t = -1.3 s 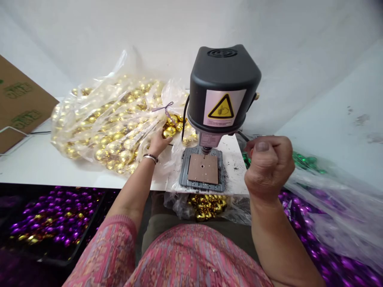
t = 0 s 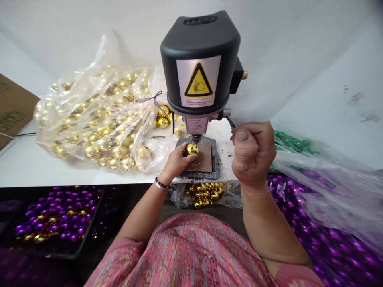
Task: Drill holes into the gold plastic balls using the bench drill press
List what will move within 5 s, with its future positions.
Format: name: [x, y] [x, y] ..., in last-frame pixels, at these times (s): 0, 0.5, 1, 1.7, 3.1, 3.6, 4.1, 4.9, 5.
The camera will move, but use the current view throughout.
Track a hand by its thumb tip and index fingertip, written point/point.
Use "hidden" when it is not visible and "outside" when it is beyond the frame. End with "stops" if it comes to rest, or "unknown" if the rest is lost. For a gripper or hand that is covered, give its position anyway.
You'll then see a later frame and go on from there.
drill press feed lever with red grip: [233, 126] [233, 131] [230, 133] [232, 125] [232, 130] stops
left hand: [196, 155]/[193, 145] [199, 160]/[198, 146] [200, 160]/[198, 148] [199, 164]/[196, 150] [147, 146]/[138, 142] unknown
right hand: [240, 132]/[232, 135] [231, 137]/[231, 143] [228, 147]/[225, 145] [245, 121]/[237, 132] [237, 139]/[232, 139] [238, 141]/[232, 140] [235, 143]/[231, 142] stops

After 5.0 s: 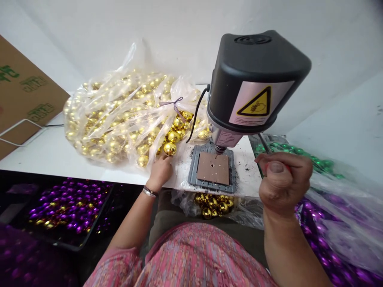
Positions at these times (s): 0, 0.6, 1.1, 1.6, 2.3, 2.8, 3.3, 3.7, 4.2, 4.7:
drill press feed lever with red grip: [266, 148] [267, 148] [269, 149] [272, 149] [271, 149] [272, 147] [264, 152] [258, 152] [273, 143] [272, 145]
gold plastic ball: hidden [174, 157] [202, 161] [208, 159] [213, 160] [214, 161] [215, 162] [215, 162] [214, 172] hidden
left hand: [167, 162]/[171, 158] [178, 159]/[172, 152] [206, 160]/[204, 161] [213, 163]/[210, 157] [217, 167]/[214, 156] [218, 169]/[216, 155] [218, 169]/[216, 156] [217, 170]/[216, 155] [216, 184]/[215, 164] [175, 145]/[172, 134]
right hand: [269, 163]/[262, 158] [270, 163]/[262, 158] [268, 162]/[262, 159] [270, 162]/[264, 159] [272, 159]/[264, 161] [280, 154]/[269, 159] [262, 163]/[262, 163] [253, 165]/[254, 165] [297, 142]/[278, 151] [288, 149]/[272, 154]

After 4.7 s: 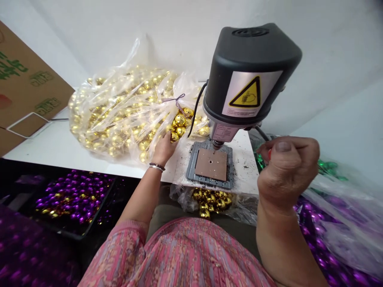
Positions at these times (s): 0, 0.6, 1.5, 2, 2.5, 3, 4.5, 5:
drill press feed lever with red grip: [266, 139] [266, 140] [273, 135] [280, 124] [262, 144] [255, 146] [268, 137] [270, 137]
gold plastic ball: [174, 137] [173, 141] [206, 157] [212, 157] [213, 158] [213, 158] hidden hidden
gold plastic ball: hidden hidden hidden hidden hidden hidden [172, 148] [203, 160]
left hand: [175, 140]/[172, 130] [174, 140]/[175, 132] [209, 163]/[207, 151] [213, 166]/[215, 151] [213, 166]/[216, 153] [214, 167]/[216, 153] [175, 151]/[171, 141] [193, 154]/[197, 154]
right hand: [280, 142]/[266, 148] [276, 145]/[264, 150] [285, 136]/[268, 144] [298, 104]/[285, 131] [259, 156]/[254, 156] [249, 162]/[249, 156] [286, 139]/[266, 143] [285, 143]/[267, 146]

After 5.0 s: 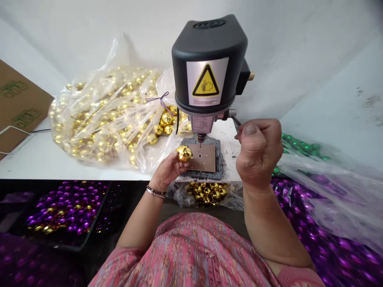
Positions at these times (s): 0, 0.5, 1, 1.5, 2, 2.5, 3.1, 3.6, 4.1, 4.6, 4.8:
drill press feed lever with red grip: [239, 124] [241, 122] [247, 107] [241, 121] [236, 132] [237, 130] [238, 125] stops
gold plastic ball: [184, 154] [197, 150] [202, 150] [204, 151] [202, 150] [200, 151] [194, 209] hidden hidden hidden hidden
gold plastic ball: hidden hidden hidden hidden hidden hidden hidden [152, 137] [175, 150] [197, 149] [199, 149]
left hand: [180, 150]/[185, 150] [198, 151]/[194, 145] [202, 154]/[199, 144] [204, 158]/[201, 143] [204, 159]/[202, 144] [204, 159]/[201, 146] [178, 156]/[179, 149] [156, 142]/[153, 133] [178, 153]/[177, 147] [198, 156]/[192, 146] [199, 158]/[196, 144]
right hand: [250, 127]/[239, 133] [254, 119]/[240, 130] [253, 70]/[256, 103] [243, 121]/[245, 135] [233, 146]/[228, 144] [239, 141]/[231, 141] [249, 126]/[237, 132] [246, 131]/[236, 135] [244, 133]/[235, 137] stops

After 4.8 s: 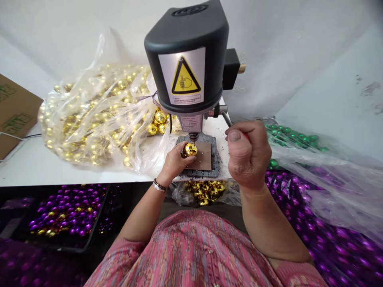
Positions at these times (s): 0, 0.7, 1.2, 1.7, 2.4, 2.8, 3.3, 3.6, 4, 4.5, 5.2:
drill press feed lever with red grip: [229, 124] [228, 125] [227, 132] [225, 134] [228, 121] [228, 122] stops
gold plastic ball: [191, 150] [195, 151] [192, 151] [189, 152] [188, 215] hidden hidden hidden hidden hidden hidden
gold plastic ball: hidden hidden hidden hidden hidden hidden [146, 157] [147, 157] [150, 154] [180, 156] [190, 150]
left hand: [194, 157]/[191, 143] [198, 156]/[197, 143] [199, 156]/[197, 144] [199, 158]/[197, 143] [170, 162]/[168, 151] [132, 154]/[113, 155] [139, 150]/[140, 142] [149, 160]/[145, 152] [150, 157]/[149, 143] [187, 160]/[179, 146] [195, 154]/[191, 144]
right hand: [232, 133]/[225, 135] [231, 136]/[224, 136] [227, 146]/[222, 143] [228, 146]/[223, 143] [244, 114]/[232, 125] [239, 122]/[230, 130] [238, 128]/[230, 134] [235, 130]/[228, 134] [236, 132]/[227, 135] stops

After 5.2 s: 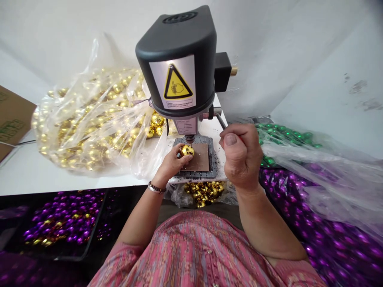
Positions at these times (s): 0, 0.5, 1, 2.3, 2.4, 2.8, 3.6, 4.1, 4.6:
drill press feed lever with red grip: [224, 126] [223, 126] [227, 92] [222, 132] [221, 133] [220, 135] [219, 117] stops
gold plastic ball: [187, 151] [186, 150] [185, 150] [190, 152] [190, 153] [187, 154] [186, 202] hidden hidden
left hand: [192, 155]/[188, 146] [192, 155]/[188, 145] [190, 152]/[188, 145] [196, 159]/[194, 146] [196, 159]/[194, 147] [196, 159]/[194, 145] [165, 148]/[167, 141] [151, 136]/[148, 125] [155, 140]/[150, 128]
right hand: [228, 135]/[220, 137] [227, 135]/[219, 138] [237, 37]/[236, 71] [221, 142]/[214, 145] [221, 145]/[214, 146] [218, 150]/[214, 149] [236, 95]/[224, 121] [237, 101]/[223, 124] [234, 108]/[223, 128]

